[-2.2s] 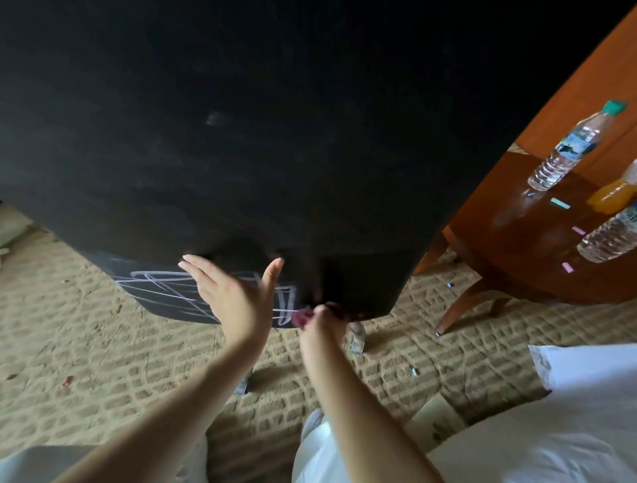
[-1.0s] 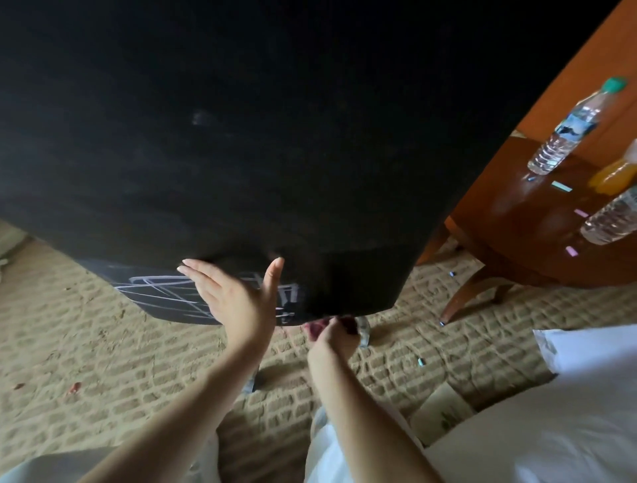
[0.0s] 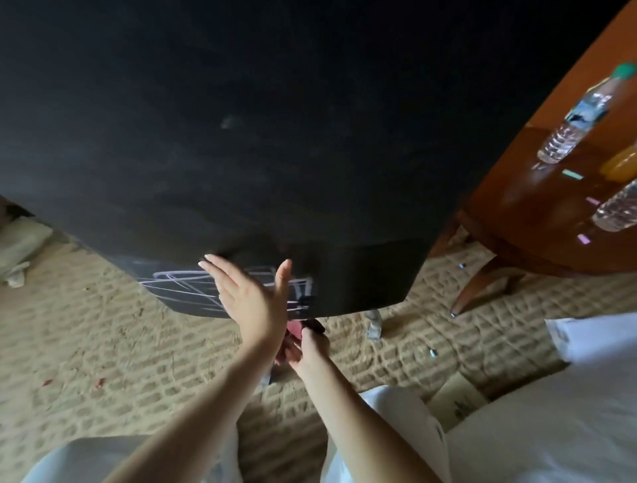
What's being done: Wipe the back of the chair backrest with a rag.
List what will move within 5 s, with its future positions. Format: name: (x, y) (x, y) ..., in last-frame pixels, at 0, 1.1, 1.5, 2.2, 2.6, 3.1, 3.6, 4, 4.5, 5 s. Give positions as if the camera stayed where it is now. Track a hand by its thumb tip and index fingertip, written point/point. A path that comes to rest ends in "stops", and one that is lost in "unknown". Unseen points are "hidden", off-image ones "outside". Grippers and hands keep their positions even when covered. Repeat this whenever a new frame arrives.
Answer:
dark red rag: (299, 330) (270, 360) (240, 377) (278, 382) (259, 393) (285, 274) (285, 267) (320, 296) (254, 267) (293, 290)
black office chair: (284, 124) (256, 112) (256, 112) (256, 112) (256, 112) (256, 112) (259, 119) (273, 119) (265, 117) (276, 118)
left hand: (290, 257)/(213, 255) (235, 353)/(238, 374) (220, 338)/(248, 361) (247, 352)/(233, 346) (265, 352)/(270, 352) (251, 305)/(248, 288) (245, 306)/(218, 253) (249, 309)/(223, 252) (229, 302)/(211, 252) (240, 309)/(220, 256)
right hand: (292, 330)/(287, 329) (289, 350)/(294, 349) (203, 436)/(212, 428) (280, 359)/(269, 362) (263, 358)/(254, 348) (298, 293)/(294, 263) (295, 272)/(274, 265) (345, 312)/(329, 303) (269, 268)/(270, 272) (315, 309)/(302, 304)

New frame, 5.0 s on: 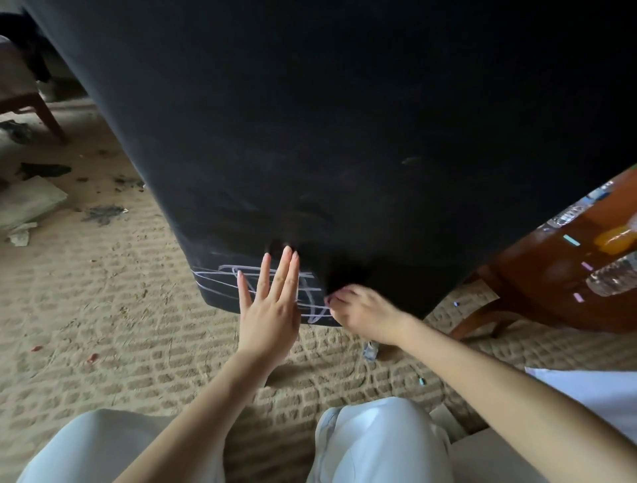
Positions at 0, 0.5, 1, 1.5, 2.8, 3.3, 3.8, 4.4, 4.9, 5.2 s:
dark red rag: (332, 297) (305, 287) (327, 316) (243, 246) (268, 312) (244, 258) (260, 308) (298, 308) (196, 213) (256, 291)
black office chair: (363, 147) (368, 145) (348, 139) (316, 120) (313, 127) (314, 131) (316, 138) (320, 141) (322, 136) (315, 143)
left hand: (292, 305)/(291, 254) (271, 296)/(269, 251) (261, 281)/(247, 236) (217, 247)/(213, 205) (193, 234)/(203, 183) (186, 226)/(185, 174) (188, 227)/(186, 175) (185, 226)/(185, 176) (157, 216)/(172, 177) (168, 218)/(175, 174)
right hand: (350, 317)/(340, 311) (323, 296)/(313, 285) (348, 331)/(341, 328) (259, 277)/(255, 266) (296, 334)/(288, 325) (270, 289)/(263, 281) (291, 309)/(287, 310) (335, 328)/(327, 322) (222, 234)/(217, 231) (291, 314)/(286, 308)

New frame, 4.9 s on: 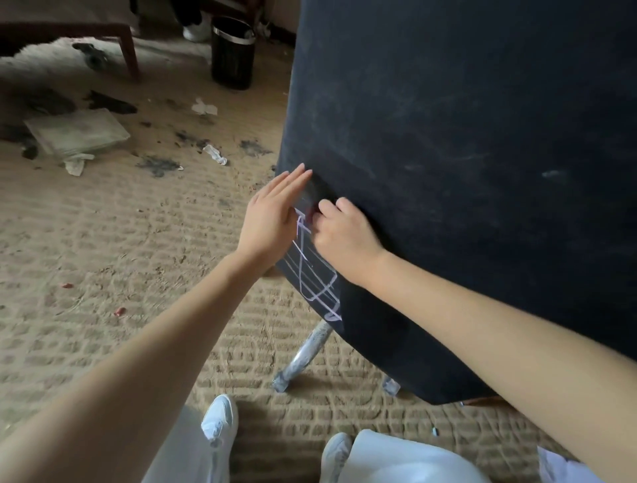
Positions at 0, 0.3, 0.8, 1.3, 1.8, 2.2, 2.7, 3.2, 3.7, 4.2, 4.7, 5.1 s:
dark red rag: (313, 214) (331, 306) (302, 207) (342, 347) (299, 204) (325, 325) (284, 180) (282, 206) (280, 231) (287, 282) (281, 229) (295, 278)
black office chair: (483, 174) (470, 179) (472, 177) (459, 189) (460, 181) (450, 190) (463, 181) (459, 182) (452, 184) (449, 184) (435, 171) (435, 171)
left hand: (282, 209)/(306, 171) (286, 212)/(311, 169) (288, 209)/(309, 168) (286, 209)/(311, 165) (279, 192)/(303, 153) (277, 192)/(304, 153) (262, 176)/(280, 131) (268, 187)/(293, 141) (259, 178)/(282, 135) (268, 184)/(290, 142) (225, 191)/(228, 157) (223, 224)/(228, 193)
right hand: (333, 244)/(331, 240) (365, 343)/(361, 334) (314, 220)/(316, 227) (371, 388)/(366, 377) (310, 240)/(308, 226) (344, 346)/(332, 334) (295, 211)/(300, 208) (319, 324)/(316, 320) (299, 250)/(300, 251) (310, 302)/(306, 296) (293, 252)/(289, 242) (306, 298)/(306, 296)

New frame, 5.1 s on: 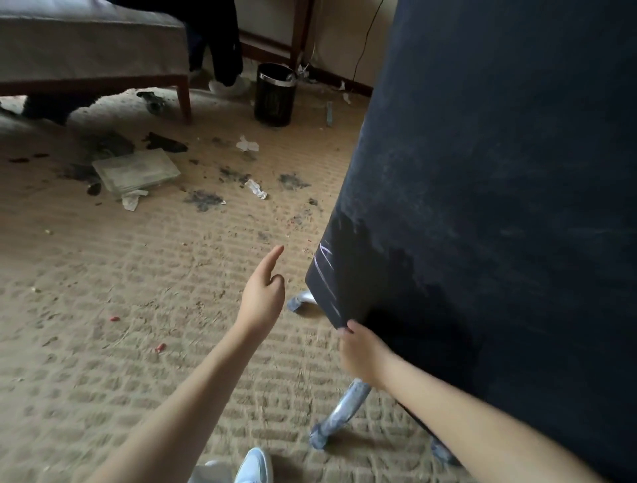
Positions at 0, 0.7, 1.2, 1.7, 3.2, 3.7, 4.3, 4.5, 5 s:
dark red rag: (344, 330) (333, 333) (332, 333) (331, 334) hidden (411, 402) outside outside outside
black office chair: (527, 229) (527, 229) (527, 229) (527, 229) (535, 225) (629, 242) (619, 335) stops
left hand: (277, 276)/(283, 242) (280, 318)/(284, 295) (287, 308)/(291, 287) (278, 321)/(284, 302) (364, 243)/(352, 187) (376, 240)/(382, 173) (520, 482)/(534, 473) outside outside
right hand: (357, 354)/(356, 350) (358, 356)/(357, 356) (323, 227)/(319, 221) (342, 356)/(340, 350) (332, 330)/(323, 324) (424, 421)/(407, 401) outside outside outside

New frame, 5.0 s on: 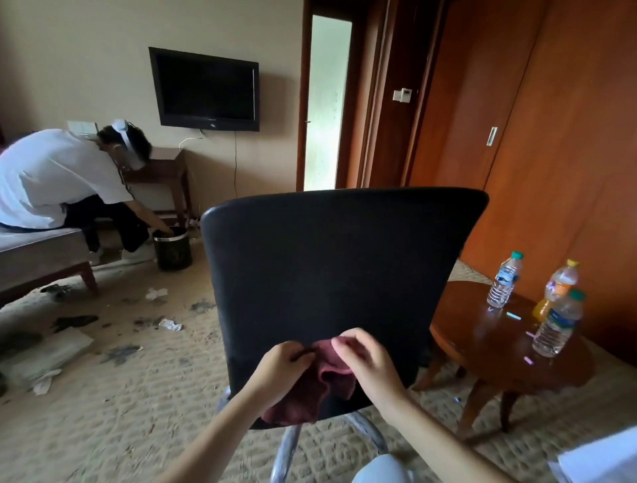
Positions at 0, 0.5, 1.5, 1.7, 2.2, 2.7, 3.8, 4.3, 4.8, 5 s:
dark red rag: (314, 381) (398, 274) (440, 236) (382, 259) (342, 331) (463, 314) (401, 324) (352, 274) (343, 199) (355, 156)
black office chair: (333, 304) (333, 304) (318, 303) (319, 300) (309, 299) (297, 292) (272, 291) (286, 271) (327, 153) (327, 153)
left hand: (313, 353)/(303, 369) (349, 293)/(347, 273) (268, 219)/(258, 188) (268, 218)/(258, 188) (246, 216)/(239, 183) (448, 223)/(446, 208) (239, 235)/(229, 215) (285, 263)/(278, 250) (338, 189)/(339, 191) (356, 141)/(354, 149)
right hand: (332, 339)/(335, 354) (397, 275)/(405, 258) (438, 237)/(446, 222) (387, 260)/(387, 252) (346, 333)/(341, 321) (466, 303)/(462, 293) (399, 317)/(401, 304) (352, 268)/(353, 259) (343, 187)/(346, 187) (355, 141)/(354, 149)

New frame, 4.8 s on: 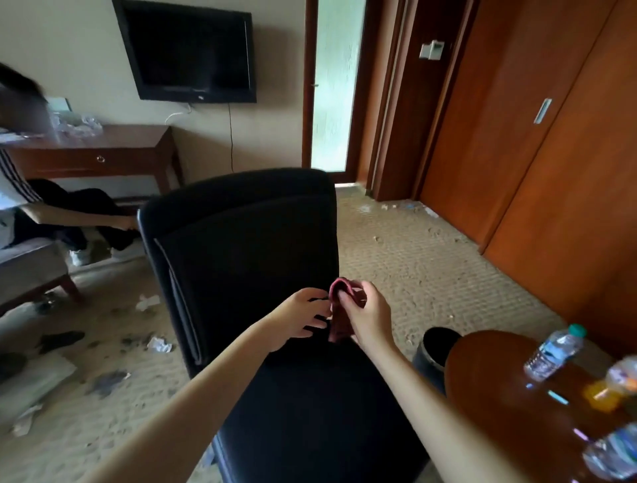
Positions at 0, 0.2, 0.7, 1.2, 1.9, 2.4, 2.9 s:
dark red rag: (339, 307) (358, 252) (424, 182) (506, 206) (542, 197) (542, 252) (566, 366)
left hand: (331, 298)/(334, 292) (361, 232)/(358, 236) (400, 153)/(395, 167) (496, 129)/(487, 154) (598, 164)/(562, 170) (541, 207)/(546, 218) (560, 354)/(557, 356)
right hand: (339, 289)/(344, 284) (360, 225)/(358, 234) (464, 156)/(463, 159) (563, 146)/(573, 159) (568, 139)/(565, 150) (564, 235)/(567, 233) (581, 361)/(574, 358)

